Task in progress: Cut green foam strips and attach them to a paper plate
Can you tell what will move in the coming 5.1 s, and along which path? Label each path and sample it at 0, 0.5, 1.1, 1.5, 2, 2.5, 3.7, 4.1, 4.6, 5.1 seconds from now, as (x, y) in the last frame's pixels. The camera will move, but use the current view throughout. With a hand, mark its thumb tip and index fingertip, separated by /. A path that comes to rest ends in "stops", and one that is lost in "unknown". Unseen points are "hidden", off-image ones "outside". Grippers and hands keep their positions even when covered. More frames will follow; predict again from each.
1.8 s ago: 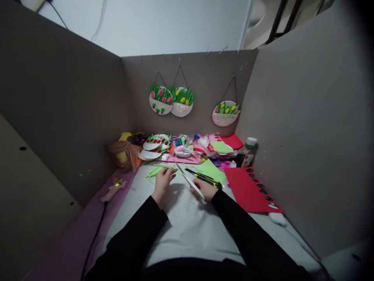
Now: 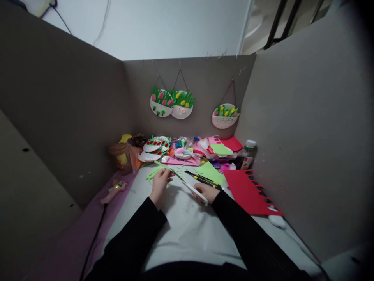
narrow green foam strip: (163, 165) (165, 166) (166, 166) (167, 167) (169, 169) (171, 170) (172, 171) (173, 172) stops

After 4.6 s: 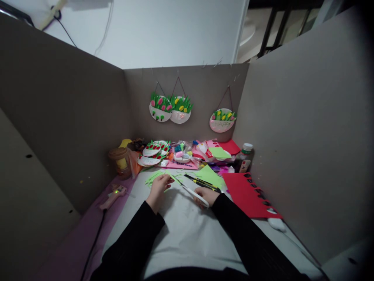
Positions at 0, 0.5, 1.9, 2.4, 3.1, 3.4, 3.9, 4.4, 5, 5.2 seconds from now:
white-handled scissors: (192, 191) (192, 192) (194, 193) (195, 193) (195, 185) (199, 183) stops
narrow green foam strip: (174, 176) (174, 178) (178, 186) (179, 187) (183, 188) (185, 188) (187, 188) (183, 188) (155, 178) (156, 177)
left hand: (171, 176)/(171, 179) (172, 177)/(172, 179) (175, 181)/(173, 184) (175, 182)/(174, 184) (181, 182)/(178, 184) (186, 184)/(184, 187) (189, 189)/(187, 191) (179, 180)/(177, 184) (151, 176)/(150, 180) (152, 176)/(150, 178)
right hand: (196, 203)/(195, 200) (196, 202)/(195, 199) (200, 205)/(198, 199) (201, 204)/(199, 199) (198, 185)/(199, 186) (186, 193)/(185, 198) (186, 191)/(186, 198) (187, 193)/(187, 196) (198, 181)/(199, 185) (196, 182)/(197, 187)

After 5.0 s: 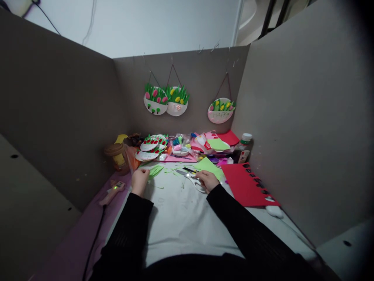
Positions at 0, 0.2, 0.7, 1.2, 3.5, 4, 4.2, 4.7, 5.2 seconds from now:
white-handled scissors: (192, 177) (192, 177) (192, 178) (197, 171) (200, 174) stops
light green foam sheet: (209, 167) (209, 167) (209, 167) (209, 167) (179, 186) (179, 186) (179, 187) (181, 184) (168, 169)
narrow green foam strip: (153, 173) (154, 172) (155, 172) (155, 172) (147, 160) (148, 165) (149, 168) (146, 171) (144, 174)
bunch of green foam leaves: (155, 171) (155, 171) (155, 171) (155, 171) (147, 160) (148, 165) (149, 168) (146, 171) (144, 174)
left hand: (149, 171)/(148, 175) (149, 171)/(148, 173) (160, 187)/(162, 188) (156, 188)/(157, 188) (154, 162)/(154, 160) (156, 164)/(155, 166) (157, 164)/(157, 166) (158, 168)/(150, 163) (165, 172)/(165, 167)
right hand: (196, 174)/(198, 178) (194, 175)/(196, 179) (197, 183)/(199, 177) (200, 174)/(202, 173) (182, 174)/(184, 173) (182, 173)/(185, 172) (182, 173)/(184, 173) (184, 171)/(186, 171) (178, 185)/(174, 174)

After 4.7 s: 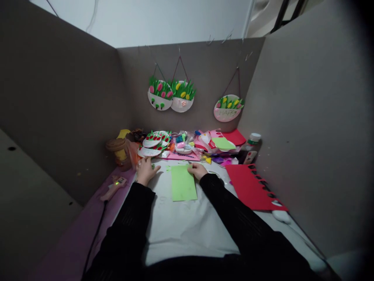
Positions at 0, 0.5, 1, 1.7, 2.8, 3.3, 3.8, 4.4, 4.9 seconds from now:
light green foam sheet: (183, 183) (171, 167) (174, 176) (177, 174) (177, 174) (177, 173) (178, 175) (177, 173) (176, 172)
left hand: (160, 166)/(153, 159) (167, 169)/(168, 165) (170, 172)/(167, 162) (174, 184)/(173, 187) (168, 184)/(170, 184) (174, 186)/(177, 188) (162, 187)/(165, 188) (176, 185)/(179, 187) (175, 183)/(175, 185)
right hand: (187, 170)/(189, 169) (181, 184)/(177, 173) (183, 184)/(183, 185) (184, 182)/(184, 183) (186, 181)/(186, 179) (182, 186)/(180, 186) unknown

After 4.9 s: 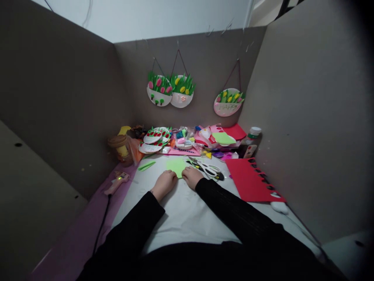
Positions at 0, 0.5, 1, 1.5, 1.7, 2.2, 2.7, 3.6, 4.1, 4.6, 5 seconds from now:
white-handled scissors: (206, 168) (206, 168) (206, 168) (206, 168) (206, 168) (203, 162) stops
black and yellow utility knife: (206, 171) (206, 171) (206, 171) (206, 171) (206, 171) (199, 164) (200, 166) (197, 173) (195, 175) stops
right hand: (183, 176)/(183, 177) (185, 173)/(184, 175) (183, 178)/(179, 178) (194, 180)/(191, 180) (200, 174)/(196, 172) (202, 168)/(203, 160) (207, 172)/(201, 164) (205, 175)/(197, 170) (203, 176)/(195, 171) stops

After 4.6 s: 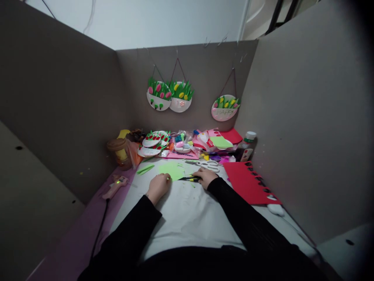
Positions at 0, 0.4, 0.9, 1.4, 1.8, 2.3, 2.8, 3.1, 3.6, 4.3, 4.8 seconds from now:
white-handled scissors: (203, 164) (203, 164) (203, 164) (203, 164) (203, 164) (203, 164) (203, 164) (203, 164) (203, 164) (205, 166) (192, 172)
black and yellow utility knife: (193, 179) (193, 178) (192, 180) (190, 182) (185, 186) (196, 172) (199, 173) stops
narrow green foam strip: hidden hidden hidden hidden hidden hidden (183, 179) (190, 163) (172, 165) (171, 165) (167, 163)
left hand: (169, 180)/(171, 179) (171, 185)/(176, 185) (173, 186)/(175, 187) (169, 186)/(175, 180) (168, 184)/(175, 183) (174, 184)/(171, 183) (177, 182)/(176, 185) (176, 173)/(175, 176) (180, 168)/(179, 172) (180, 168)/(179, 172) (171, 163)/(171, 165)
right hand: (200, 180)/(193, 175) (200, 180)/(192, 174) (200, 181)/(191, 175) (198, 183)/(189, 178) (194, 187)/(184, 182) (202, 177)/(197, 170) (190, 175)/(190, 176) (198, 165)/(199, 167) (202, 166)/(200, 166) (208, 169)/(209, 165) (192, 181)/(192, 180)

